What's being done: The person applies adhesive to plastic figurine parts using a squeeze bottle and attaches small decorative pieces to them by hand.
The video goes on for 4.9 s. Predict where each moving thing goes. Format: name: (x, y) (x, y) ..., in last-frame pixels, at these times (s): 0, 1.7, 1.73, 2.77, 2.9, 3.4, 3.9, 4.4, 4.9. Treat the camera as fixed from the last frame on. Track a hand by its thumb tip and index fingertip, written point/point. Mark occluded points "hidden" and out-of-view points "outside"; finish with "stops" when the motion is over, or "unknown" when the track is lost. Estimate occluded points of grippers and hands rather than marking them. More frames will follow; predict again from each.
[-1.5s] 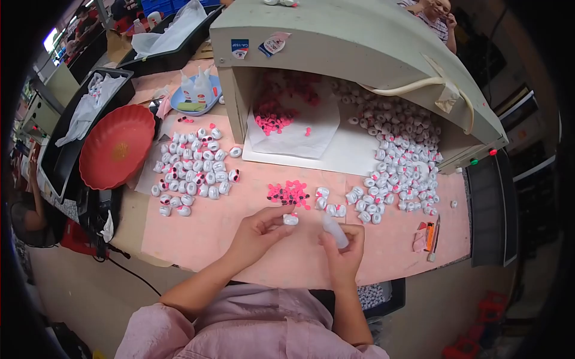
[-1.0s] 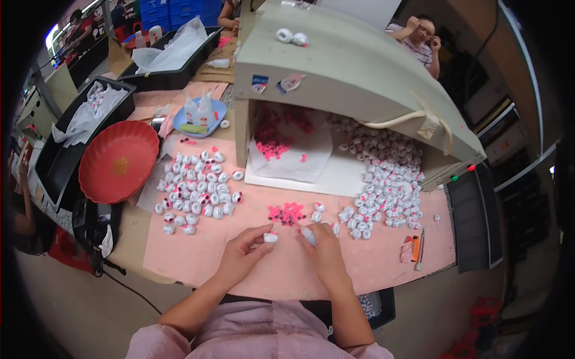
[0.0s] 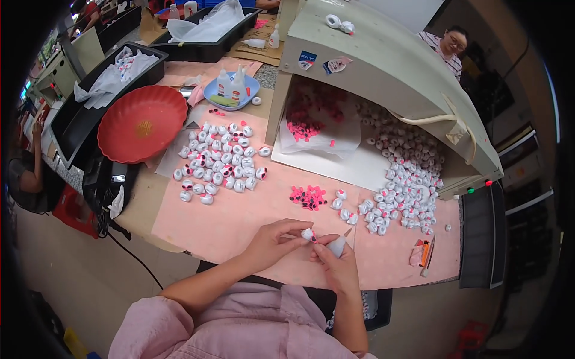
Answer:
translucent glue squeeze bottle: (337, 246) (358, 244) (356, 244) (336, 246) stops
white figurine head: (307, 234) (258, 190) stops
white figurine head: (337, 204) (337, 204) (337, 204) (300, 223) stops
tiny pink sunglasses piece: (314, 238) (258, 193) stops
left hand: (303, 241)/(310, 225) (318, 210)/(317, 193) (326, 210)/(324, 196) (300, 232)/(306, 214) (299, 231)/(306, 214) stops
right hand: (319, 245)/(319, 241) (344, 239)/(353, 226) (344, 239)/(351, 227) (337, 245)/(342, 240) (331, 248)/(339, 242) (332, 247)/(337, 243) (329, 247)/(336, 243) (333, 247)/(337, 244) (334, 246)/(339, 244)

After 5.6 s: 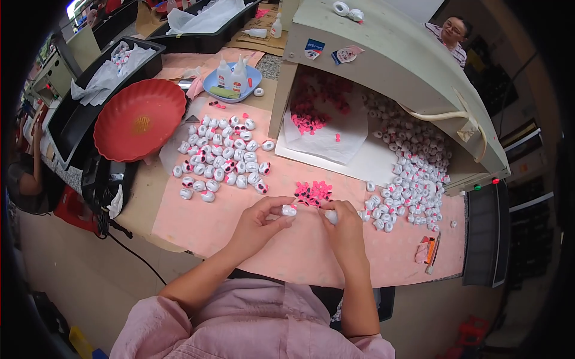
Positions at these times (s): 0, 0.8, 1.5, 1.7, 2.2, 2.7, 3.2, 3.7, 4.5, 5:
translucent glue squeeze bottle: (331, 216) (335, 235) (332, 235) (330, 233) (327, 237) (357, 241) (378, 244) (375, 239) (357, 233) (348, 245)
white figurine head: (289, 210) (293, 213) (300, 224) (301, 226) (302, 226) (275, 203) stops
white figurine head: (264, 168) (264, 168) (264, 168) (264, 168) (264, 168) (264, 168) (264, 168) (264, 168) (265, 166) (314, 233)
white figurine head: (355, 216) (355, 216) (355, 216) (355, 216) (355, 216) (355, 216) (359, 209) (290, 206) stops
tiny pink sunglasses piece: hidden (316, 227) (302, 227) (302, 228) (305, 230) (295, 229) (286, 227) hidden hidden hidden
left hand: (290, 222)/(293, 201) (291, 224)/(296, 202) (296, 233)/(306, 214) (293, 231)/(307, 216) (294, 230)/(304, 218) (279, 215)/(280, 194) (353, 222)/(357, 210) (289, 222)/(300, 203) (272, 173)/(266, 159) (314, 242)/(325, 223)
right hand: (327, 212)/(331, 208) (319, 231)/(322, 226) (309, 232)/(311, 229) (308, 232)/(312, 230) (302, 234)/(310, 223) (339, 230)/(337, 223) (369, 243)/(377, 234) (374, 238)/(371, 233) (356, 238)/(355, 233) (332, 239)/(342, 235)

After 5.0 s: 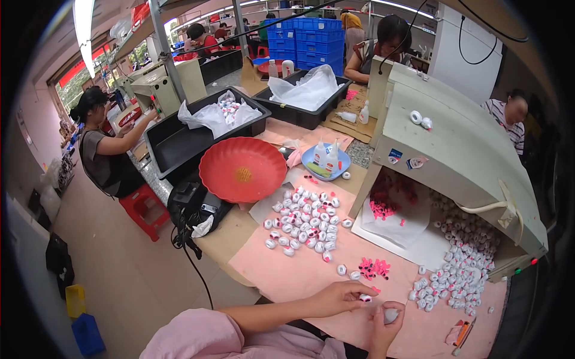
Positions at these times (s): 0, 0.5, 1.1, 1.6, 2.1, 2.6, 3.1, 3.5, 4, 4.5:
translucent glue squeeze bottle: (390, 315) (377, 314) (367, 319) (392, 311) (393, 314) (383, 311) stops
white figurine head: (366, 297) (360, 296) (358, 297) (357, 290) stops
left hand: (363, 306)/(377, 292) (357, 301)/(367, 291) (354, 301)/(361, 293) (350, 298)/(354, 293) (349, 295)/(353, 294) stops
right hand: (379, 308)/(387, 306) (365, 307)/(373, 299) (360, 308)/(367, 302) (381, 311)/(391, 307) (393, 315)/(397, 310) (372, 312)/(388, 306) stops

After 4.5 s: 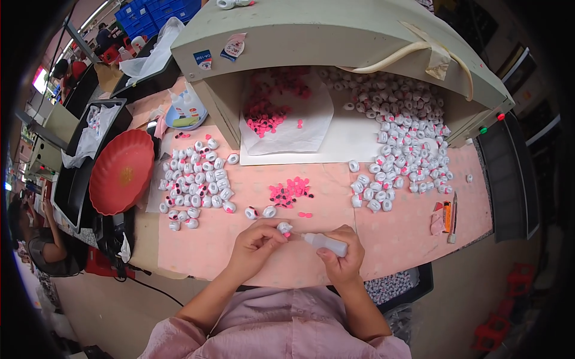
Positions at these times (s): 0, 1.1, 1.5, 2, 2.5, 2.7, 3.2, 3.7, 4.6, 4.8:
translucent glue squeeze bottle: (326, 243) (321, 234) (320, 235) (316, 236) (320, 236) (321, 235) (321, 234) (334, 239) (370, 238) (361, 236)
white figurine head: (284, 228) (290, 233) (290, 234) (287, 233) (289, 234) (289, 234) (287, 231) (268, 223) (216, 215) (216, 215)
white figurine head: (270, 212) (270, 212) (270, 212) (270, 212) (270, 212) (270, 212) (270, 212) (270, 212) (272, 213) (283, 235)
left hand: (279, 239)/(283, 239) (286, 242)/(293, 226) (285, 244)/(292, 228) (282, 242)/(286, 228) (286, 245)/(291, 229) (286, 245)/(291, 228) (284, 236)/(288, 226) (259, 219)/(268, 214) (273, 222)/(272, 206) (282, 241)/(281, 229)
right hand: (312, 250)/(330, 235) (298, 238)/(308, 230) (298, 238)/(308, 232) (292, 239)/(304, 232) (296, 240)/(308, 232) (297, 240)/(308, 231) (300, 237)/(309, 230) (323, 230)/(324, 230) (358, 237)/(367, 233) (362, 235)/(360, 231)

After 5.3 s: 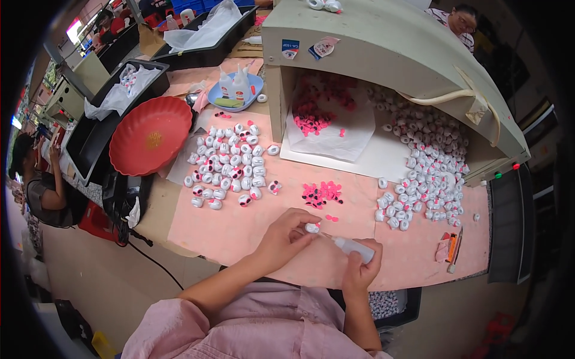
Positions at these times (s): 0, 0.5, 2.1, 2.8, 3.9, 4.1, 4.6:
translucent glue squeeze bottle: (355, 250) (350, 252) (351, 251) (359, 237) (350, 246) (346, 246) (344, 247)
right hand: (358, 247)/(362, 243) (346, 253)/(354, 247) (347, 251)/(355, 248) (348, 237)/(361, 233) (326, 243)/(327, 240) (322, 244)/(325, 241) (320, 246)/(327, 243)

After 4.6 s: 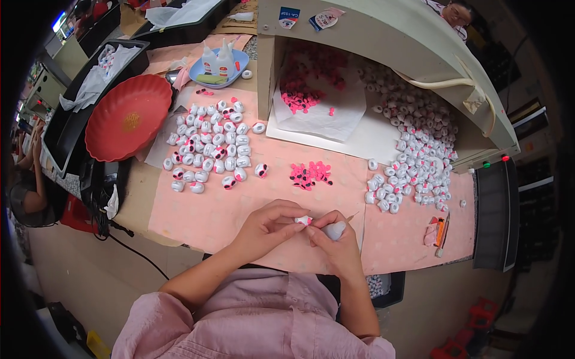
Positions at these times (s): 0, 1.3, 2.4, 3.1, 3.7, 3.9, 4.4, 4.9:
translucent glue squeeze bottle: (334, 230) (386, 236) (347, 234) (347, 235) (348, 235) (350, 234) (352, 211) (342, 210)
white figurine head: (303, 220) (252, 185) stops
white figurine head: hidden (377, 182) (308, 209) (307, 209) (307, 210) (306, 209) (305, 204) (304, 200)
left hand: (297, 228)/(306, 213) (372, 207)/(375, 199) (305, 218)/(313, 198) (303, 218)/(311, 200) (302, 220)/(309, 201) (302, 219)/(309, 200) (303, 214)/(307, 194) (300, 210)/(303, 193)
right hand: (309, 230)/(316, 226) (370, 232)/(378, 222) (343, 234)/(350, 227) unknown

